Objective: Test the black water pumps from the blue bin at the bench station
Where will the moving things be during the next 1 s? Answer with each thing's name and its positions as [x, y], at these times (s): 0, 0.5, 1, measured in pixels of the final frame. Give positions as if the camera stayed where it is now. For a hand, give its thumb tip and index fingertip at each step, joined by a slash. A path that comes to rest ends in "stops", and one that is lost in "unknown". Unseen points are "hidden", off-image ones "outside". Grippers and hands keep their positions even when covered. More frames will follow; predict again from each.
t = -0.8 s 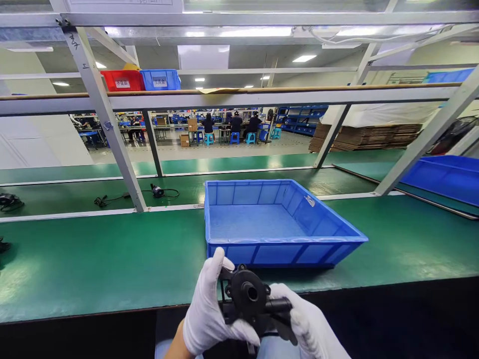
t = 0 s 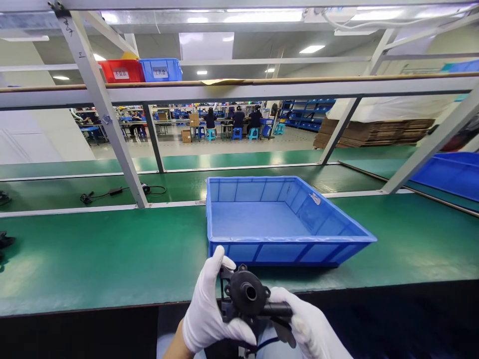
left hand: outside/[217, 250] outside/[217, 251] [262, 355]/[220, 247]
right hand: [289, 317]/[262, 323] [288, 319]/[258, 321] [282, 303]/[254, 309]

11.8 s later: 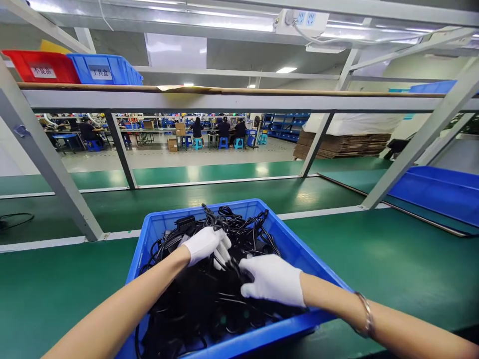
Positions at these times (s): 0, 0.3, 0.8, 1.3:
bunch of black power cords with adapters: [223, 242] [225, 231] [215, 233] [206, 226]
left hand: [231, 230]/[228, 250] [235, 226]/[223, 245] [240, 234]/[240, 232] [215, 206]/[210, 217]
right hand: [247, 282]/[246, 267] [255, 245]/[256, 231] [257, 251]/[257, 249] [255, 245]/[250, 231]

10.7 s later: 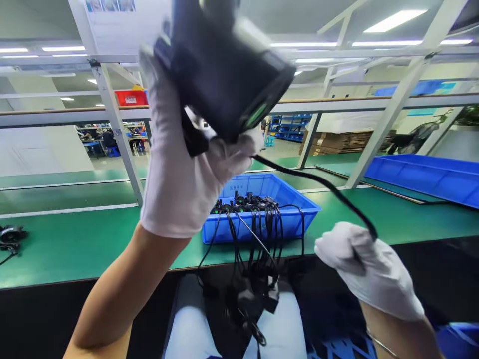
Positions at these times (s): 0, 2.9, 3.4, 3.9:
black water pump with cord: [223, 70] [252, 209] [251, 236] [253, 249]
right hand: [317, 233]/[316, 259] [291, 238]/[297, 263] unknown

